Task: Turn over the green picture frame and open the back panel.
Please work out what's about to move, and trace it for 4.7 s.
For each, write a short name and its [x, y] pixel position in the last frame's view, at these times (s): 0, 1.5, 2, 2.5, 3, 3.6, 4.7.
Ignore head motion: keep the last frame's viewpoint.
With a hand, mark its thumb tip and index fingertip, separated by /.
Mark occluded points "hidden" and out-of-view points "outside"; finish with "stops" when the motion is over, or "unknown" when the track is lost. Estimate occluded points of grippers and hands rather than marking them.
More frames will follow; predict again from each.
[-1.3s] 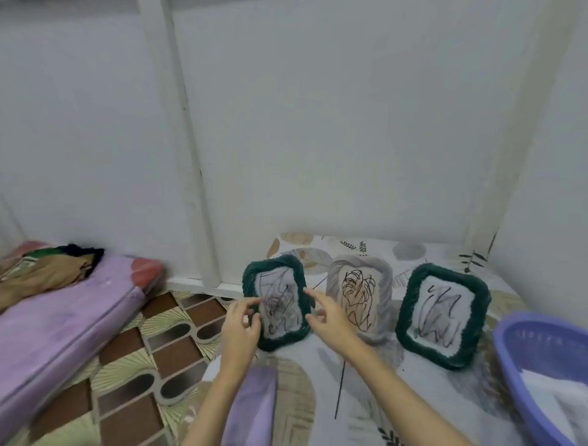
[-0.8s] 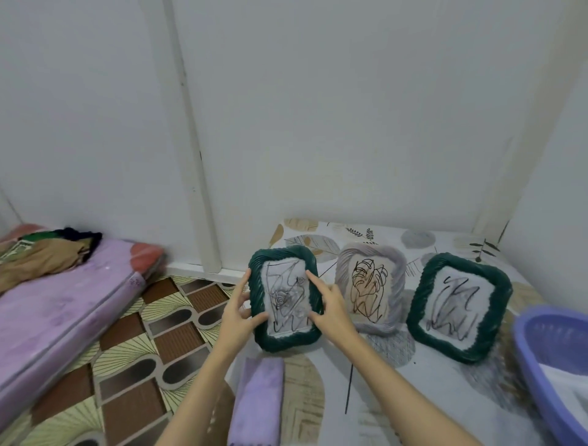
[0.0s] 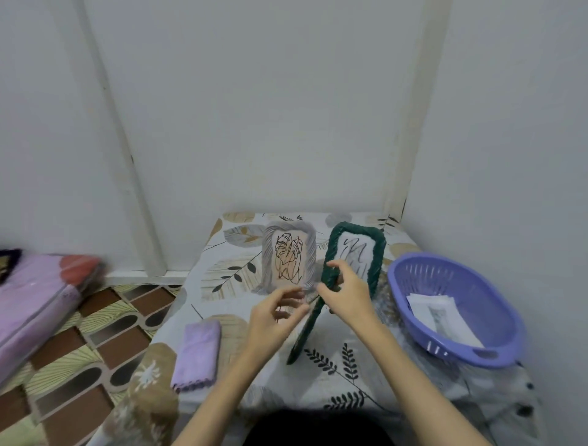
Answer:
green picture frame: [311, 319] [312, 338] stops
brown cardboard back panel: hidden [311, 340] [310, 342] [309, 339] [307, 338] [307, 338] [310, 326]
left hand: [307, 307]/[305, 287] [287, 291]/[289, 283] [287, 293]/[288, 292] [284, 331]/[282, 317] [300, 394]/[289, 373] [299, 385]/[295, 381] [314, 356]/[305, 338]
right hand: [318, 282]/[323, 262] [322, 290]/[321, 281] [316, 295]/[316, 287] [330, 341]/[329, 323] [329, 388]/[331, 365] [332, 384]/[333, 359] [318, 351]/[324, 346]

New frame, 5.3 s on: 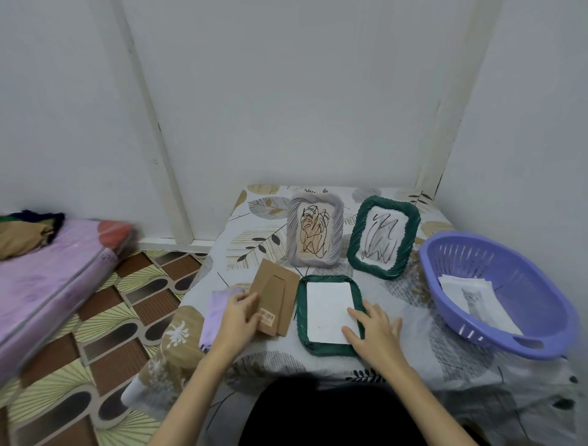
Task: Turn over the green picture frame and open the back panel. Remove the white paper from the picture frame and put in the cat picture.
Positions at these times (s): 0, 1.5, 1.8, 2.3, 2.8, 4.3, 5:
white paper sheet: [330, 312] [332, 310] [332, 311] [350, 296] [384, 299] [430, 321] [430, 321]
cat picture: [478, 304] [478, 304] [478, 304] [478, 304] [478, 304] [473, 309] [447, 263]
left hand: [259, 311]/[255, 288] [322, 324]/[313, 297] [323, 326]/[310, 294] [332, 308]/[314, 277] [378, 311]/[376, 277] [451, 296]/[433, 265] [428, 253]/[416, 239]
right hand: [343, 323]/[347, 304] [355, 311]/[355, 303] [344, 310]/[352, 306] [368, 304]/[371, 305] [439, 302]/[436, 282] [495, 329]/[508, 307] [450, 267]/[438, 265]

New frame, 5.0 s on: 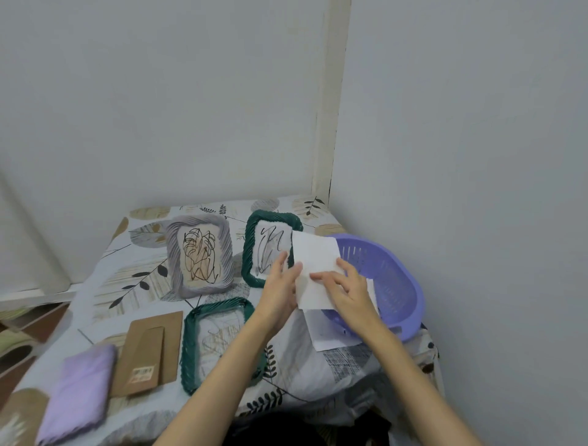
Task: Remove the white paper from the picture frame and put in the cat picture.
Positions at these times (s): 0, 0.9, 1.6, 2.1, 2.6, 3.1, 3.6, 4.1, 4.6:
brown cardboard back panel: [148, 353] [148, 353] [148, 353] [148, 353] [148, 353] [152, 351] [156, 296] [177, 301] [227, 329]
cat picture: [317, 270] [209, 343] [205, 352] [200, 350] [195, 350] [187, 358] stops
left hand: [300, 263]/[292, 250] [203, 360]/[206, 329] [206, 373]/[206, 340] [208, 378]/[206, 333] [204, 380]/[205, 327] [166, 347]/[127, 339] [161, 310]/[135, 301] [180, 312]/[154, 289] [214, 349]/[208, 309]
right hand: [319, 274]/[308, 274] [240, 355]/[234, 333] [237, 355]/[238, 335] [224, 351]/[233, 317] [224, 351]/[233, 317] [225, 350]/[235, 316] [202, 312]/[200, 291] [198, 301]/[211, 256] [221, 346]/[251, 288]

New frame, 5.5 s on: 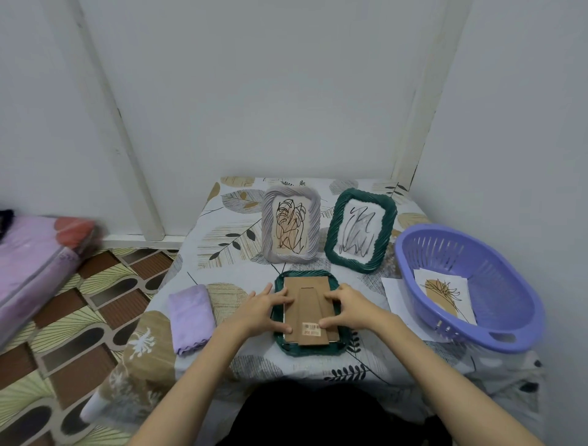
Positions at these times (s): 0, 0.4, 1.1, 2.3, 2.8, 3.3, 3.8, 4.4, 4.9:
left hand: [293, 329]/[294, 293] [307, 322]/[295, 296] [304, 328]/[299, 289] [301, 290]/[287, 272] [298, 287]/[286, 269] [302, 290]/[289, 276] [318, 329]/[308, 300] [313, 326]/[307, 302] [304, 315]/[305, 297]
right hand: [315, 322]/[323, 292] [326, 336]/[325, 298] [319, 290]/[323, 272] [320, 289]/[325, 273] [321, 288]/[328, 270] [322, 287]/[324, 273] [335, 329]/[331, 312] [332, 345]/[330, 327] [331, 318]/[326, 301]

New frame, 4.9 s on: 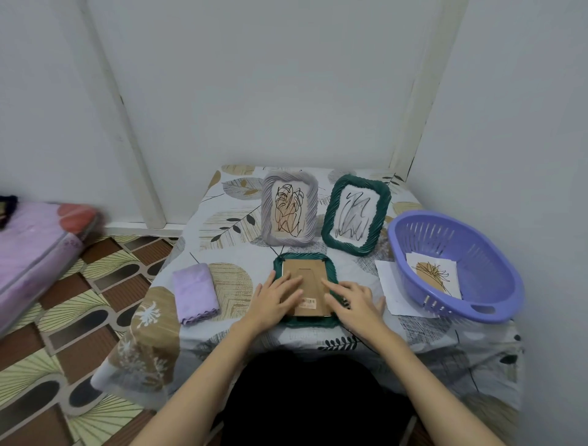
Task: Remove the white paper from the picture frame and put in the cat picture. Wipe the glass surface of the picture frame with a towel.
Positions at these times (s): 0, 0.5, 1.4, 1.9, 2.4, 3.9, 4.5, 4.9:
green picture frame: [306, 290] [306, 290] [305, 290] [311, 265] [307, 283] [295, 321] [297, 294] [295, 293]
brown cardboard back panel: [306, 287] [305, 289] [304, 287] [314, 256] hidden hidden hidden hidden
cat picture: hidden hidden hidden hidden [307, 280] hidden [294, 291] [292, 294]
folded lilac towel: [195, 293] [195, 293] [195, 293] [195, 293] [195, 293] [289, 279] [307, 294] [293, 277]
left hand: [301, 291]/[302, 275] [289, 318]/[287, 292] [282, 291]/[264, 274] [259, 246]/[288, 252] [290, 290]/[272, 270] [275, 266]/[277, 250] [280, 286]/[277, 266] [284, 316]/[278, 267]
right hand: [326, 293]/[321, 279] [311, 308]/[312, 291] [313, 304]/[318, 281] [290, 294]/[294, 253] [329, 286]/[340, 269] [296, 266]/[295, 265] [308, 306]/[302, 291] [286, 289]/[286, 274]

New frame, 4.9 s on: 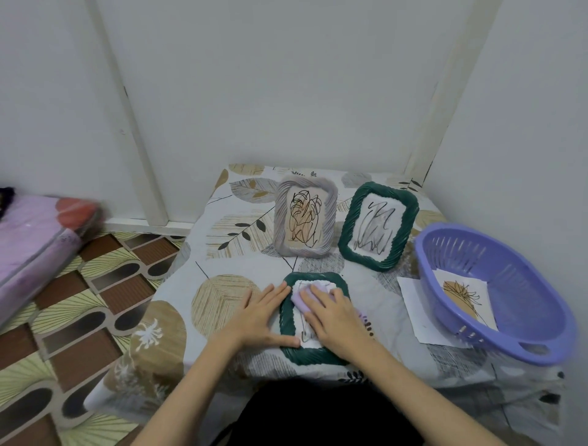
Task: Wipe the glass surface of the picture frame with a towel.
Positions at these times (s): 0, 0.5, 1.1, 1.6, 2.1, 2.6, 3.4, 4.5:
folded lilac towel: [311, 296] [312, 309] [311, 289] [310, 284] [308, 290] [307, 292] [312, 304] [312, 320]
right hand: [304, 311]/[302, 292] [313, 324]/[314, 304] [312, 292]/[317, 271] [303, 289]/[301, 278] [300, 293]/[299, 282] [307, 288]/[308, 274] [304, 314]/[299, 308] [313, 317]/[302, 312]

